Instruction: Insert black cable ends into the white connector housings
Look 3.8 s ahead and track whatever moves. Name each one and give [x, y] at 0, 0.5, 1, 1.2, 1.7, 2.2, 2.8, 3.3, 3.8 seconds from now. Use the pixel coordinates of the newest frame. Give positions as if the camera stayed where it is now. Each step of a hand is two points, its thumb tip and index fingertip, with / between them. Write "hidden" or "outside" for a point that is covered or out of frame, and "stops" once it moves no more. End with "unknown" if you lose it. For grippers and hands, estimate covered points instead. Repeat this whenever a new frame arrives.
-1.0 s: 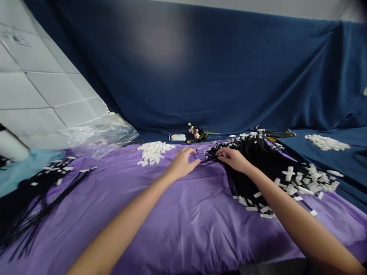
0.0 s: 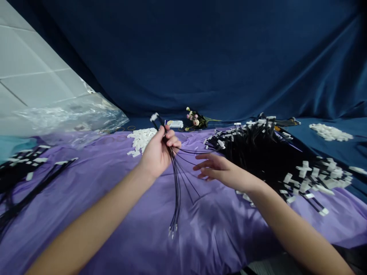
black cable harness with white connectors: [173, 159] [184, 185] [190, 201] [191, 205] [197, 202] [192, 199] [193, 192] [194, 190] [196, 188]
left hand: [164, 127]/[168, 128] [188, 164]/[187, 159] [193, 167]/[194, 170] [192, 172]/[198, 169] [190, 173]/[193, 165] [188, 161]/[190, 167] [181, 161]/[186, 164] [185, 161]/[189, 163] [185, 161]/[190, 163]
right hand: [201, 170]/[195, 157] [217, 149]/[211, 153] [208, 159]/[204, 163] [206, 161]/[203, 167] [202, 166]/[201, 168] [204, 167]/[202, 160] [202, 177]/[196, 172] [200, 173]/[197, 167] [202, 167]/[202, 169]

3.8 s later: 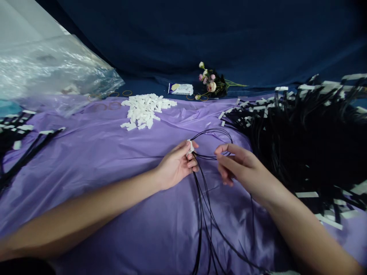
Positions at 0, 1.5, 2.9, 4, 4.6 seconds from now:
black cable harness with white connectors: [201, 168] [202, 171] [202, 173] [203, 176] [201, 172]
left hand: [190, 142]/[196, 146] [197, 146]/[201, 152] [198, 148]/[200, 156] [200, 150]/[201, 161] [193, 143]/[197, 150]
right hand: [215, 156]/[215, 158] [222, 162]/[223, 168] [216, 157]/[214, 153] [212, 156]/[212, 153] [208, 173]/[204, 171]

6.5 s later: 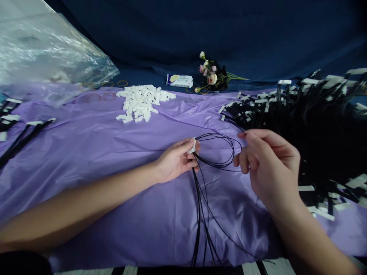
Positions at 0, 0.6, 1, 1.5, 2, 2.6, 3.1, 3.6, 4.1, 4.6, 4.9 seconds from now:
black cable harness with white connectors: [202, 165] [200, 165] [200, 166] [200, 168] [200, 172] [201, 173] [202, 173] [202, 176] [202, 176] [198, 170] [199, 169]
left hand: [195, 139]/[199, 148] [190, 136]/[193, 148] [191, 137]/[195, 147] [195, 141]/[196, 152] [201, 147]/[198, 159] [201, 146]/[199, 159] [202, 148]/[201, 160] [204, 153]/[202, 165] [204, 150]/[202, 162] [196, 140]/[199, 147] [194, 138]/[197, 147]
right hand: [252, 135]/[246, 139] [229, 150]/[226, 155] [226, 151]/[223, 154] [226, 151]/[222, 154] [213, 156]/[209, 152] [214, 155]/[210, 151] [217, 153]/[213, 143] [212, 155]/[213, 150] [211, 154]/[211, 151] [201, 172]/[202, 178] [207, 163]/[205, 163]

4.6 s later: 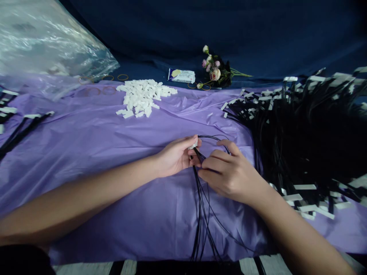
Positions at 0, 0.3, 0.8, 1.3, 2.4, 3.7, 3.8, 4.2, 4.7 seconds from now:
black cable harness with white connectors: [200, 167] [201, 165] [204, 165] [205, 167] [206, 169] [206, 171] stops
left hand: [198, 137]/[201, 144] [196, 134]/[199, 143] [198, 139]/[200, 147] [202, 141]/[201, 151] [202, 142]/[201, 151] [204, 147]/[202, 156] [204, 147]/[203, 156] [206, 147]/[203, 159] [206, 148]/[202, 160]
right hand: [203, 169]/[203, 175] [209, 160]/[208, 160] [316, 107]/[273, 135] [230, 144]/[221, 186] [213, 166]/[224, 212] [218, 160]/[232, 211] [217, 154]/[221, 198] [213, 151]/[218, 185] [212, 152]/[221, 185]

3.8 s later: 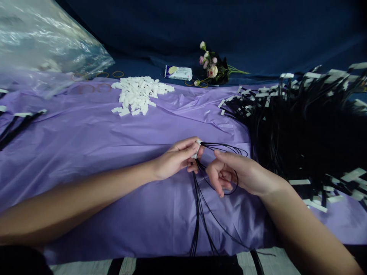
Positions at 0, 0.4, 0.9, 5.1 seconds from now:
black cable harness with white connectors: [202, 169] [202, 170] [202, 170] [195, 148]
left hand: [201, 145]/[199, 154] [202, 144]/[199, 157] [203, 145]/[198, 158] [186, 128]/[191, 132]
right hand: [213, 151]/[218, 195] [209, 148]/[214, 182] [208, 149]/[217, 182] unknown

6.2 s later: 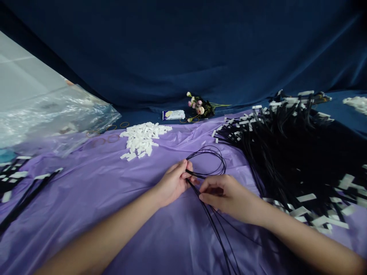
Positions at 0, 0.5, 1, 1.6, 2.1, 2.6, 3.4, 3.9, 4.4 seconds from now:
black cable harness with white connectors: [204, 178] [197, 179] [194, 173] [198, 175] [200, 183] [202, 187] stops
left hand: [188, 159]/[189, 169] [186, 159]/[190, 164] [181, 157]/[189, 158] [183, 157]/[185, 163] [188, 159]/[189, 169] [188, 161]/[199, 166] [188, 161]/[201, 169] stops
right hand: [202, 198]/[202, 201] [198, 226]/[199, 213] [206, 201]/[198, 195] [225, 159]/[215, 157] [241, 156]/[238, 139] [216, 173]/[216, 179] [212, 176]/[209, 180] [211, 177]/[206, 179] [211, 178]/[209, 180]

